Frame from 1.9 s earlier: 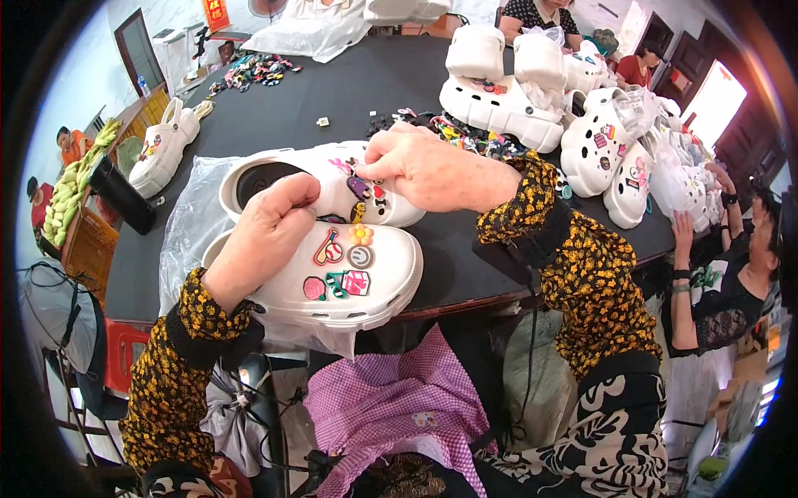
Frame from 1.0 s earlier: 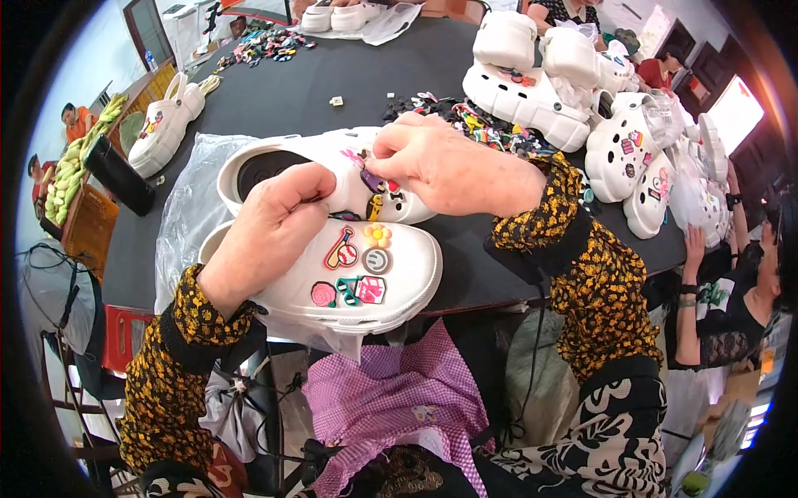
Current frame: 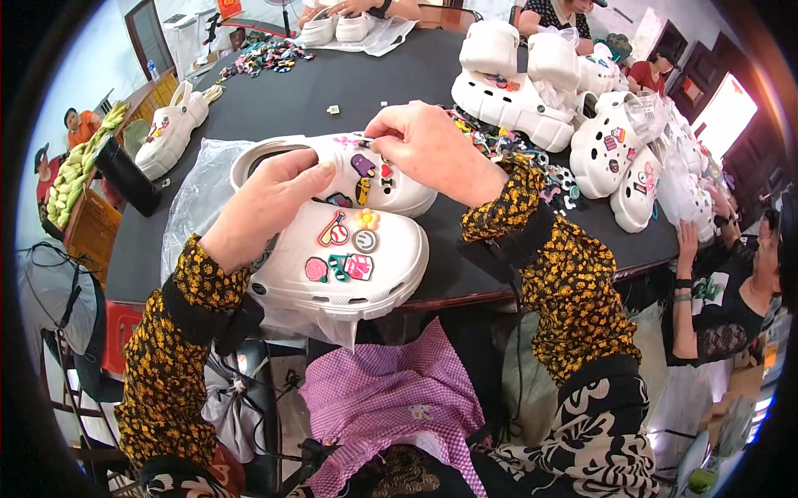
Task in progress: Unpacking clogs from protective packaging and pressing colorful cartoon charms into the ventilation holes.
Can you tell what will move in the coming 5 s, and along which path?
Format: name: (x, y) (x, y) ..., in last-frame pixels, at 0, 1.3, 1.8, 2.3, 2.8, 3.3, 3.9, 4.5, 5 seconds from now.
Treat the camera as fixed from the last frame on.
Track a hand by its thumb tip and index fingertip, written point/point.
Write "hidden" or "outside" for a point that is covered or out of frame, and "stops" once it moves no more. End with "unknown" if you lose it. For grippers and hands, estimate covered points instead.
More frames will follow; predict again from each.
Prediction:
white clog with purple and yellow charms: (339, 171) (323, 177) (326, 179) (353, 163) (333, 173) stops
left hand: (329, 172)/(337, 177) (318, 192)/(308, 204) (301, 184)/(291, 199) (323, 163)/(311, 187) (326, 173)/(327, 187) (327, 174)/(333, 185) (328, 179)/(321, 198) (329, 182)/(320, 202) (323, 175)/(308, 202)
right hand: (380, 141)/(373, 133) (382, 183)/(366, 178) (354, 188)/(353, 171) (370, 137)/(371, 135) (377, 138)/(380, 137) (374, 147)/(373, 146) (390, 171)/(373, 169) (387, 179)/(365, 178) (373, 168)/(368, 163)

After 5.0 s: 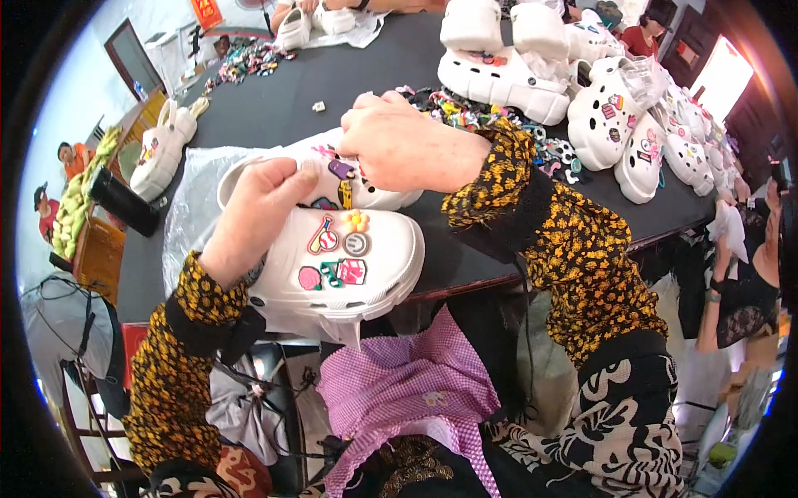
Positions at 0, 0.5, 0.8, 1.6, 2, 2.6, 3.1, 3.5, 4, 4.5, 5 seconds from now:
white clog with purple and yellow charms: (322, 172) (326, 165) (325, 166) (324, 170) (323, 172) (304, 165) (280, 167) (280, 167) (263, 168) (393, 113) (432, 144)
white clog with baseball and smiley charms: (324, 259) (324, 259) (324, 259) (324, 259) (324, 259) (324, 259) (324, 259) (324, 259) (306, 270) (388, 214) (349, 337)
clear plastic bag: (193, 205) (193, 205) (193, 205) (193, 205) (193, 205) (193, 205) (193, 205) (193, 205) (191, 242) (195, 186) (252, 219)
left hand: (310, 173)/(299, 202) (311, 172)/(311, 191) (311, 174)/(315, 189) (312, 178)/(307, 200) (313, 180)/(303, 201) (289, 160)/(299, 168) (167, 229)/(162, 209) (194, 269)/(174, 249) (181, 277)/(184, 256) (112, 243)/(112, 217) (145, 236)/(135, 207)
right hand: (363, 159)/(357, 154) (360, 131)/(352, 121) (358, 132)/(344, 124) (377, 156)/(354, 161) (371, 175)/(362, 175) (383, 151)/(361, 152) (344, 217)/(320, 197) (320, 268)/(269, 208) (322, 267)/(304, 221) (386, 212)/(391, 159) (329, 197)/outside

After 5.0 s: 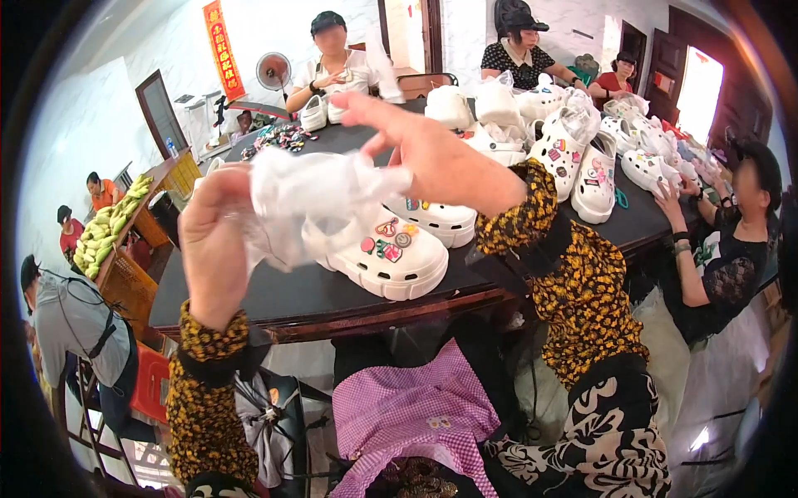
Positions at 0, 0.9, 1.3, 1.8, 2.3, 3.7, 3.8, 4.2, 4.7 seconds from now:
white clog with baseball and smiley charms: (380, 249) (380, 249) (380, 249) (380, 249) (362, 250) (379, 248) (372, 249) (365, 246) (373, 244)
clear plastic bag: (318, 203) (515, 199) (444, 223) (350, 180) (340, 197) hidden hidden hidden hidden
left hand: (246, 212)/(257, 187) (430, 239)/(437, 201) (430, 234)/(420, 194) (336, 201)/(330, 164) (328, 207)/(337, 198) (357, 195)/(354, 214) (354, 197)/(351, 215) (350, 212)/(342, 202) (310, 227)/(301, 204)
right hand: (353, 193)/(335, 103) (496, 206)/(488, 168) (455, 226)/(460, 190) (432, 252)/(410, 208) (429, 270)/(408, 247) (413, 278)/(393, 254) stops

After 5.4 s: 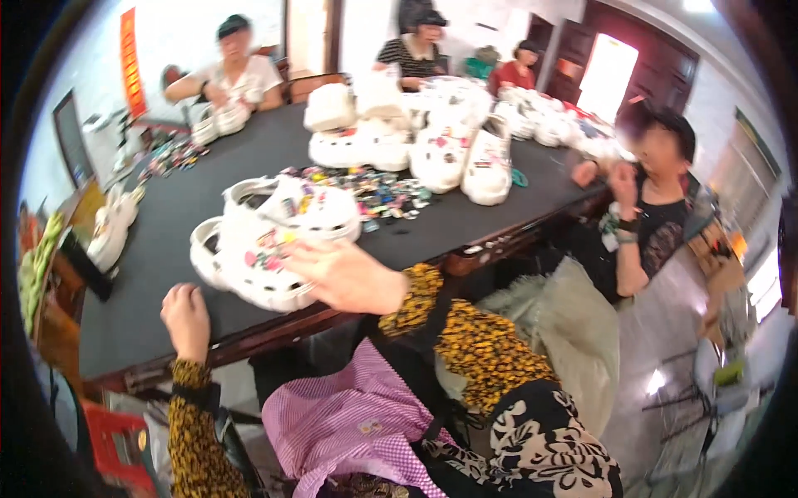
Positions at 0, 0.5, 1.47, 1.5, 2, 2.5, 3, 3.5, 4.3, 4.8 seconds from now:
white clog with purple and yellow charms: (305, 209) (305, 209) (248, 194) (246, 192) (349, 132) (478, 159) (483, 143) hidden hidden hidden
white clog with baseball and smiley charms: (256, 259) (258, 267) (257, 266) (256, 266) (309, 187) (432, 149) (443, 127) (452, 153) hidden hidden
large pale green woven sack: (561, 324) (561, 324) (561, 324) (561, 324) (561, 324) (561, 324) (561, 324) (561, 324) (508, 367) (513, 383)
left hand: (193, 293)/(190, 292) (198, 298)/(195, 298) (194, 302)/(192, 300) (194, 303)/(192, 301) (193, 303)/(191, 300) (190, 309)/(188, 304) (189, 318)/(187, 310) (182, 311)/(180, 305) unknown
right hand: (309, 287)/(288, 263) (274, 226)/(264, 204) (256, 266)/(246, 219) (257, 264)/(250, 218) (336, 176)/(346, 144) (459, 137)/(467, 129) (457, 136)/(464, 120) (498, 186)/(499, 177) (525, 381)/(525, 372) (546, 434)/(546, 430)

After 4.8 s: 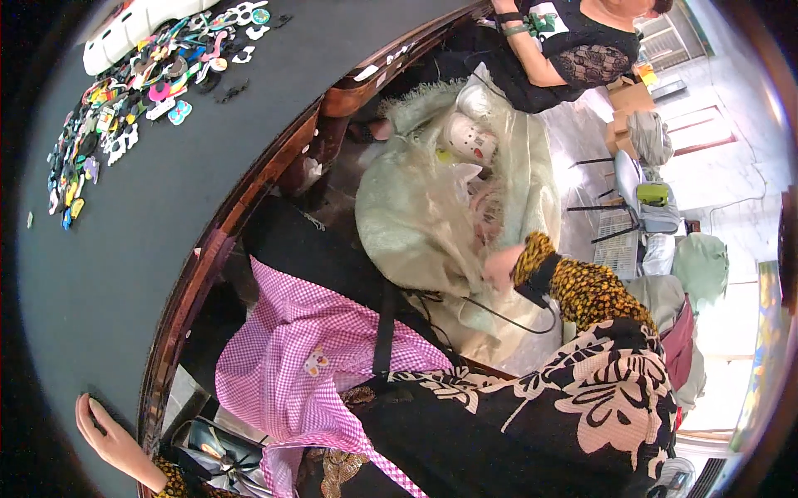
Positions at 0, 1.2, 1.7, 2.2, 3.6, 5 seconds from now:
translucent white plastic bag: hidden (523, 153) (544, 173) (626, 251) (119, 322) hidden
light blue clog with charms: hidden (484, 167) (487, 171) hidden (432, 246) (557, 155)
light blue clog with charms: hidden hidden hidden hidden (391, 206) (496, 217)
large pale green woven sack: (449, 224) (460, 265) stops
left hand: (88, 402)/(79, 394) (87, 394)/(80, 388) (82, 381)/(73, 372) (419, 315)/(406, 225) (92, 428)/(71, 407) unknown
right hand: (500, 276)/(497, 269) (563, 113)/(560, 109) (627, 128)/(620, 116) (695, 237)/(682, 207) (450, 281)/(449, 281) (622, 105)/(617, 94)

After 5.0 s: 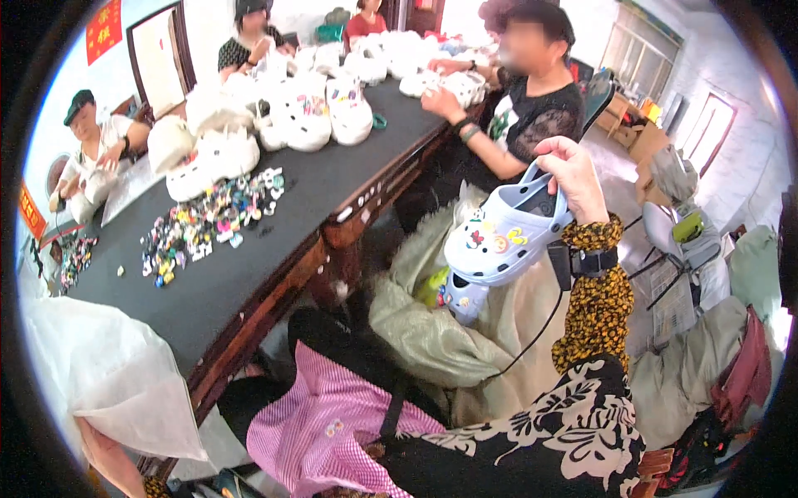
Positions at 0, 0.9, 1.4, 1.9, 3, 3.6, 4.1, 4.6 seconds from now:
translucent white plastic bag: (106, 373) (99, 400) (91, 442) (89, 441) (92, 430) (91, 432) (110, 454) hidden
light blue clog with charms: (505, 230) (252, 25) (68, 251) (167, 340) (84, 295) (71, 273) (117, 395) (104, 427)
light blue clog with charms: (465, 296) (337, 179) (102, 304) (130, 340) (145, 344) (143, 345) (140, 351) (140, 351)
left hand: (79, 414)/(79, 402) (92, 442)/(91, 428) unknown

